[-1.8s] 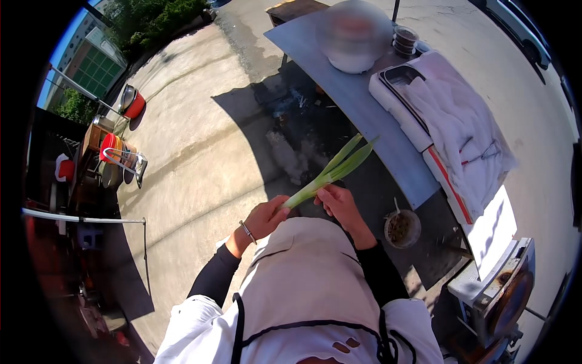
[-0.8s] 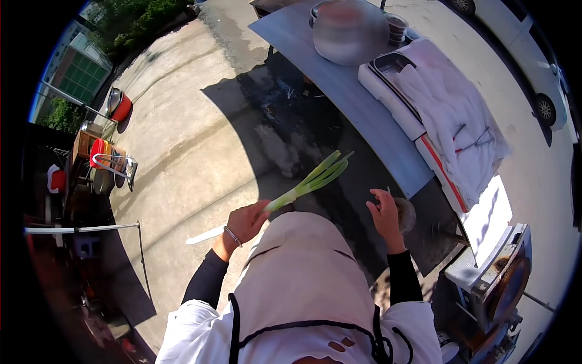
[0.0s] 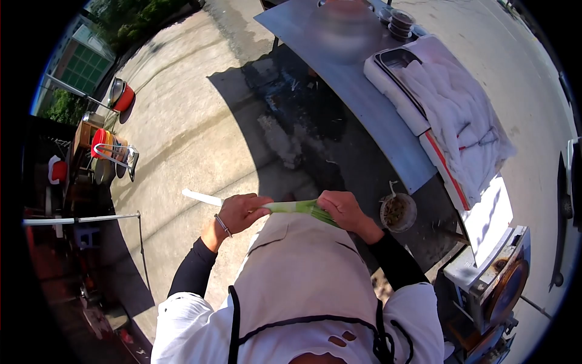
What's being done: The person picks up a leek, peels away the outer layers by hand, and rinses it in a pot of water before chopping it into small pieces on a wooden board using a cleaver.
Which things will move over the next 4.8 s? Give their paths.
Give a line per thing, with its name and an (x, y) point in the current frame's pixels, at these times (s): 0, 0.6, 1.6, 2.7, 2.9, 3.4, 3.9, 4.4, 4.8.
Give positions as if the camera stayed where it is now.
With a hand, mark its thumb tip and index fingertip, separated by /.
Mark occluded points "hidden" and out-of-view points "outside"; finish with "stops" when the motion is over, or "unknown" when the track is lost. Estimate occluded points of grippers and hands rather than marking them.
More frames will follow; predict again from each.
long green and white leek: (266, 208) (256, 203) (241, 196) (229, 203) (220, 209) (196, 210) (164, 202) (121, 187) (96, 238)
left hand: (269, 212)/(271, 204) (259, 205)/(259, 199) (246, 199)/(245, 194) (255, 206)/(251, 196) (256, 210)/(254, 202) (216, 205)/(215, 201) (154, 183)/(170, 178) (115, 170)/(120, 170) (89, 242)/(91, 242)
right hand: (320, 201)/(329, 206) (327, 205)/(330, 195) (404, 207)/(398, 215) (403, 207)/(405, 203) (323, 201)/(323, 204) (249, 184)/(257, 197) (163, 178)/(170, 185) (123, 157)/(129, 158) (129, 170)/(131, 172)

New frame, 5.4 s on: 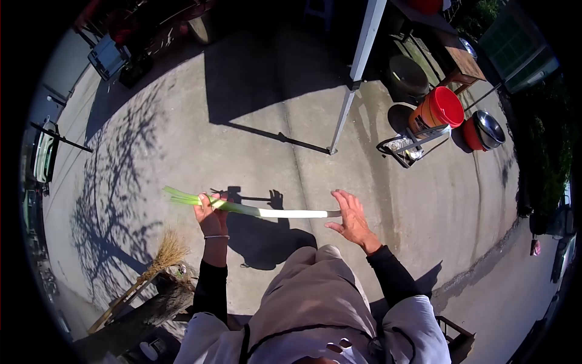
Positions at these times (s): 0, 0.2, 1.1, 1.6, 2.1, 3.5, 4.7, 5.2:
long green and white leek: (254, 212) (234, 165) (188, 26) outside outside outside outside outside
left hand: (200, 195)/(206, 194) (184, 148)/(192, 148) (184, 25)/(185, 28) outside outside outside outside outside
right hand: (329, 222)/(336, 193) (313, 191)/(309, 160) (239, 21)/(241, 23) (243, 3)/(250, 6) outside outside outside outside

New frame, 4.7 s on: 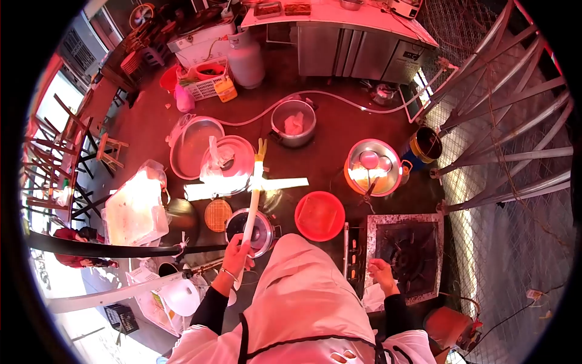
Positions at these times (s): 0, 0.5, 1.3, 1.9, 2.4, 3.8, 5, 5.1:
long green and white leek: (253, 211) (268, 148) (289, 121) (299, 136) (296, 134) (289, 113) (314, 128) (315, 130)
left hand: (248, 240)/(250, 238) (261, 172)/(261, 174) (288, 126)/(289, 128) (294, 133)/(293, 134) (293, 135)/(293, 137) (270, 122)/(271, 119) (293, 135)/(293, 140) (293, 136)/(293, 142)
right hand: (370, 265)/(369, 262) (346, 197)/(344, 195) (301, 118)/(300, 120) (298, 132)/(299, 134) (296, 128)/(294, 131) (299, 107)/(297, 109) (310, 112)/(309, 114) (307, 116)/(307, 118)

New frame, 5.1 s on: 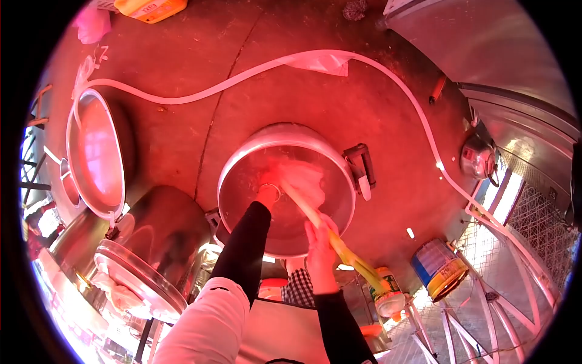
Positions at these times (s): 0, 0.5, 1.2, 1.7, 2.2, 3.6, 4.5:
long green and white leek: (324, 228) (336, 239) (282, 172) (428, 339) hidden hidden hidden
left hand: (278, 165)/(275, 173) (282, 191)/(273, 179) (288, 188)/(289, 185) (320, 249)/(320, 239) unknown
right hand: (323, 225)/(320, 217) (337, 233)/(336, 231) (281, 204)/(289, 189) (495, 313)/(457, 342) unknown

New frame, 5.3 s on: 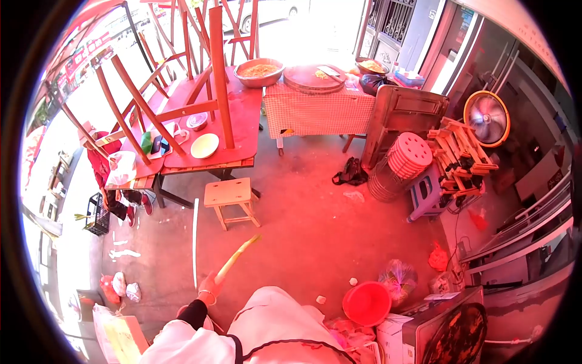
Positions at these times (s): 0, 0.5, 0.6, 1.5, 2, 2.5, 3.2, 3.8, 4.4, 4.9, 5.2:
long green and white leek: (221, 274) (269, 178) (273, 163) (296, 78) stops
cleaver with wooden handle: (330, 72) (330, 72) (330, 72) (330, 72) (329, 70) (325, 60) (335, 63) (327, 59) (338, 62) (325, 61) (320, 64)
left hand: (222, 280)/(215, 279) (264, 181)/(262, 181) (271, 163)/(269, 162) (296, 74)/(294, 72) (296, 72)/(294, 68) (339, 64)/(341, 61) (313, 70)/(312, 67) (323, 65)/(321, 61) (318, 69)/(313, 66) (311, 59)/(311, 50) (310, 69)/(309, 68)
right hand: (357, 347)/(359, 342) (370, 265)/(371, 263) (376, 247)/(376, 245) (350, 94)/(350, 94) (336, 81)/(337, 76) (341, 68)/(341, 65) (344, 72)/(345, 71) (329, 66)/(330, 66) (342, 70)/(342, 70) (337, 65)/(339, 65) (330, 61)/(332, 60)

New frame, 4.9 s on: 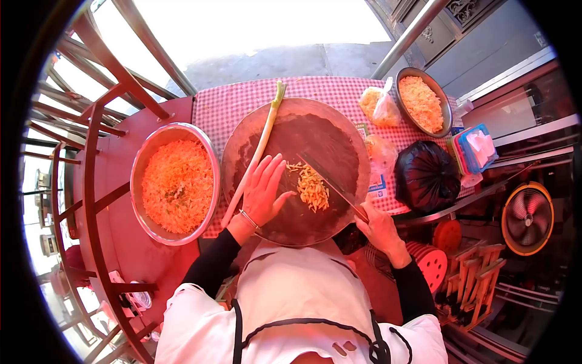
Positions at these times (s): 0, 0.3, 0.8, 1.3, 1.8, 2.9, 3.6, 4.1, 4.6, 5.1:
cleaver with wooden handle: (329, 182) (313, 193) (322, 179) (319, 173) (320, 168) (316, 155) (326, 192) (320, 189) (326, 178) (323, 197)
left hand: (286, 193)/(283, 161) (285, 194)/(282, 189) (295, 187)/(293, 187) (291, 185)/(288, 186) (294, 182)/(291, 183) (291, 173)/(290, 174) (298, 199)/(296, 197) (293, 195)/(292, 194) (299, 188)/(297, 189) (295, 201)/(293, 200)
right hand: (358, 217)/(363, 211) (342, 207)/(348, 198) (347, 188)/(353, 181) (352, 178)/(349, 172) (349, 164)/(347, 161) (340, 144)/(339, 141) (357, 201)/(356, 194) (356, 195)/(355, 190) (354, 171)/(354, 167) (361, 205)/(357, 196)

